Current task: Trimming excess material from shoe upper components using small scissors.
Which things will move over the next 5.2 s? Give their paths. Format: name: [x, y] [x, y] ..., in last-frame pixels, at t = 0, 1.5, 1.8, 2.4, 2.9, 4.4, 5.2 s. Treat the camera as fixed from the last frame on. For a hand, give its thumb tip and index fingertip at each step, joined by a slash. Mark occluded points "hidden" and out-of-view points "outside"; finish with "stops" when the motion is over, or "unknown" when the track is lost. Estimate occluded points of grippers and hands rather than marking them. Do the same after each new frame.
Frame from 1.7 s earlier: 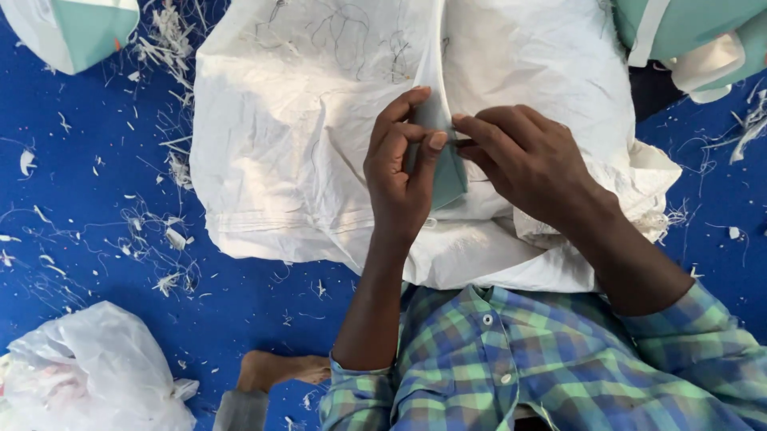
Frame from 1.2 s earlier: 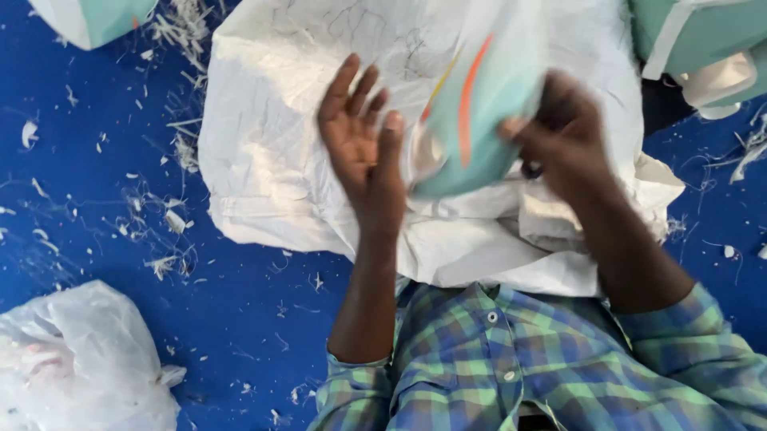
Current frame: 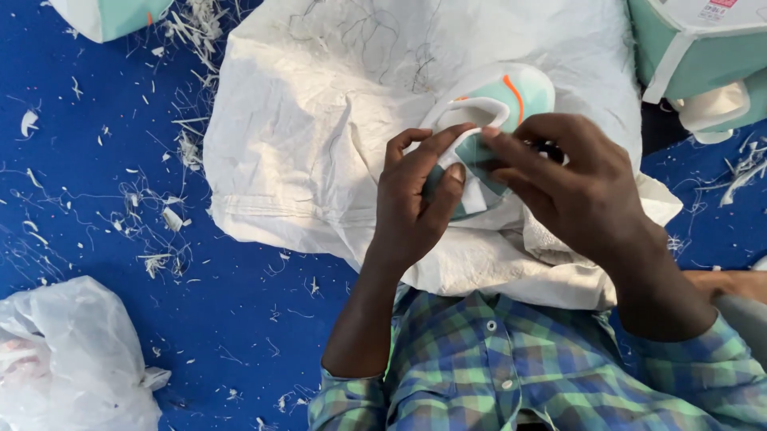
mint and white shoe upper: [491, 126] [468, 124] [444, 127] [463, 127] [418, 120] [427, 116] [429, 126]
small black thread snips: [539, 150] [549, 155] [510, 163] [468, 180] [497, 130] [479, 161] [501, 158]
left hand: [457, 174]/[468, 132] [424, 165]/[433, 131] [447, 180]/[420, 158] [384, 168]/[380, 174] [446, 190]/[367, 117] [453, 142]/[441, 142] [398, 118]/[405, 122]
right hand: [495, 178]/[490, 132] [502, 170]/[529, 102] [464, 176]/[501, 94] [447, 188]/[458, 151] [462, 143]/[469, 111] [462, 172]/[459, 132] [477, 171]/[478, 146]

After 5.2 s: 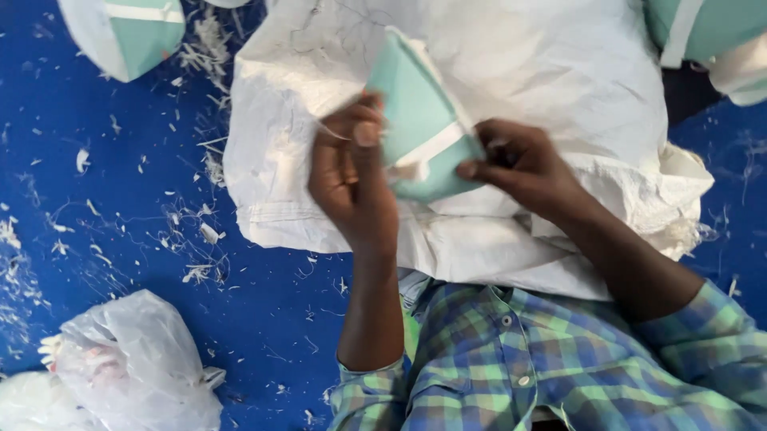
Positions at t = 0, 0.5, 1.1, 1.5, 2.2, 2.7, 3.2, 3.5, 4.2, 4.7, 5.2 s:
mint and white shoe upper: [419, 126] [465, 73] [483, 73] [453, 92] [473, 90] [472, 134] [464, 138] [449, 123] [447, 100] [427, 95] [434, 127]
small black thread snips: [497, 150] [543, 115] [560, 114] [533, 138] [546, 138] [556, 119] [564, 127] [528, 143] [670, 45] [566, 101] [636, 58]
left hand: [371, 127]/[380, 129] [435, 137]/[400, 109] [251, 174]/[226, 170] [440, 121]/[413, 102] [445, 157]/[412, 111] [469, 186]/[467, 139] [471, 185]/[470, 138] [482, 184]/[481, 140] [425, 143]/[397, 108] [398, 160]/[364, 108] [385, 141]/[383, 112]
right hand: [472, 165]/[473, 140] [501, 127]/[511, 109] [516, 121]/[525, 99] [489, 154]/[501, 130] [509, 152]/[527, 140] [518, 151]/[520, 99] [526, 153]/[534, 112] [508, 165]/[514, 130] [646, 53]/[673, 4] [515, 122]/[510, 89] [578, 51]/[569, 45]

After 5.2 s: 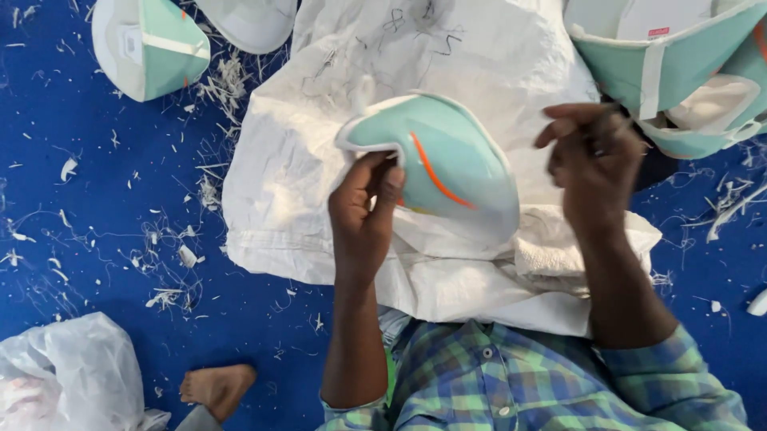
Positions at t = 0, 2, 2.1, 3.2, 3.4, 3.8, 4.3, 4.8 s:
mint and white shoe upper: [441, 165] [445, 154] [459, 159] [565, 161] [560, 158] [567, 169] [562, 166] [555, 169]
small black thread snips: [599, 134] hidden [658, 148] [678, 182] [683, 190] [585, 212] [569, 206] [577, 211]
left hand: [398, 171]/[396, 148] [363, 152]/[357, 115] [363, 153]/[366, 117] [548, 220]/[568, 192] [557, 215]/[568, 205] [546, 182]/[543, 182] [546, 182]/[547, 183] [455, 164]/[457, 160]

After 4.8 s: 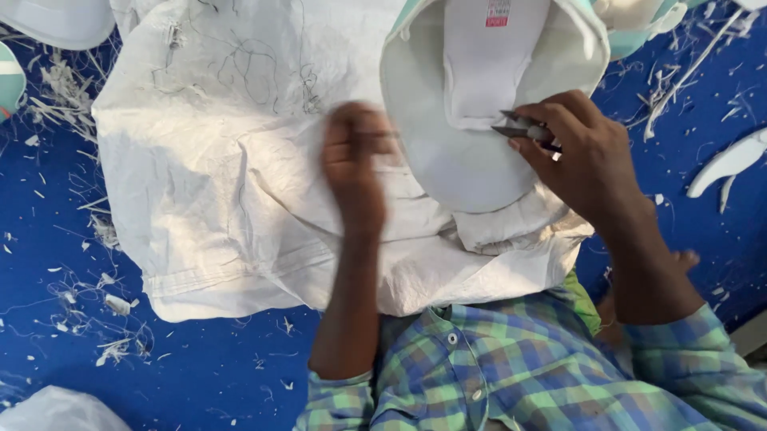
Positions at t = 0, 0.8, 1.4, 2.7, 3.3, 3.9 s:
mint and white shoe upper: [489, 84] [500, 77] [488, 98] [411, 119] [347, 140] [404, 108]
small black thread snips: [525, 129] [480, 118] [610, 115] [518, 127] [517, 121] [513, 129]
left hand: [364, 124]/[365, 116] [460, 138]/[462, 131] [414, 137]/[413, 113] [310, 190]/[349, 138] [269, 220]/[330, 147] [361, 227]/[364, 208]
right hand: [510, 142]/[520, 114] [482, 128]/[481, 114] [563, 109]/[608, 55] [487, 140]/[493, 132] [489, 119]/[489, 83] [480, 119]/[483, 72]

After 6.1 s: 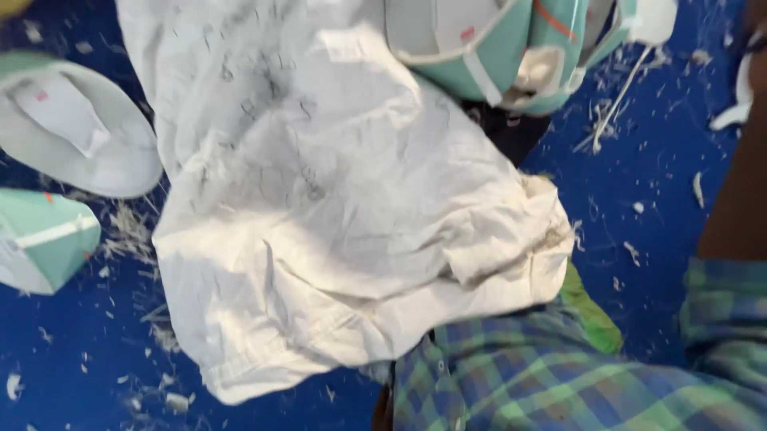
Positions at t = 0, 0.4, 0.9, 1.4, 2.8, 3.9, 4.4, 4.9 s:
small black thread snips: hidden hidden [599, 23] [469, 157] [434, 287] [384, 253] [374, 301] [379, 307]
mint and white shoe upper: [458, 42] [458, 42] [424, 28] [298, 244] [349, 319] [372, 337] [363, 313] [363, 299]
mint and white shoe upper: [551, 60] [551, 60] [551, 60] [398, 156] [367, 227] stops
left hand: [403, 419]/[387, 404] [373, 369]/[348, 350] [488, 106]/[442, 38] [360, 281]/[330, 305] [304, 371]/[325, 385] [355, 337]/[336, 317] [341, 310]/[333, 309] [353, 322]/[350, 324]
right hand: [666, 90]/[661, 83] [511, 80]/[508, 40] [555, 19]/[564, 13] [436, 165]/[423, 123] [406, 255]/[393, 248] [369, 271]/[367, 260] [371, 311]/[353, 288] [380, 314]/[372, 304]

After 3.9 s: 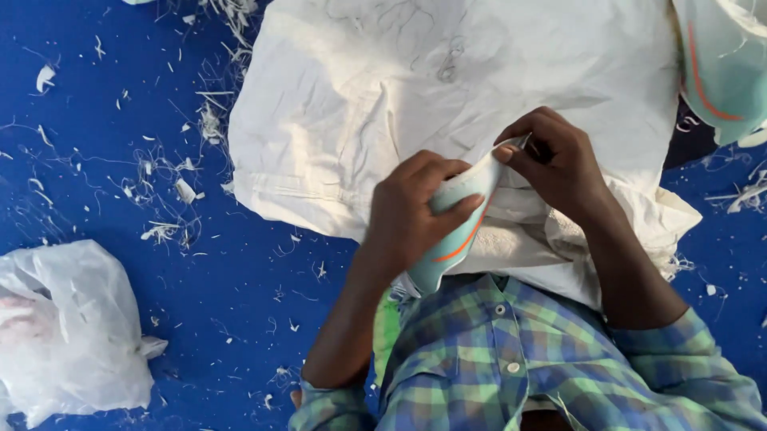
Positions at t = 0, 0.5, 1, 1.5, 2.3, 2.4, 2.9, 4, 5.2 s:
small black thread snips: [530, 146] [514, 182] [507, 191] [559, 165] [523, 205] [517, 208] hidden hidden [667, 209]
mint and white shoe upper: [458, 215] [493, 185] [505, 172] [488, 184] [495, 148] [497, 150] [497, 158] [503, 156] [549, 156]
left hand: [474, 202]/[465, 172] [477, 168]/[472, 161] [480, 188]/[480, 187] [493, 220]/[503, 200] [518, 186]/[507, 188] [513, 187]/[504, 190] [470, 201]/[462, 174] [502, 195]/[497, 196] [583, 180]/[567, 140]
right hand: [499, 154]/[502, 142] [499, 190]/[502, 156] [500, 199]/[503, 184] [520, 182]/[533, 146] [516, 214]/[520, 198] [521, 214]/[520, 207] [529, 207]/[531, 204] [504, 230]/[508, 227] [617, 216]/[662, 162]

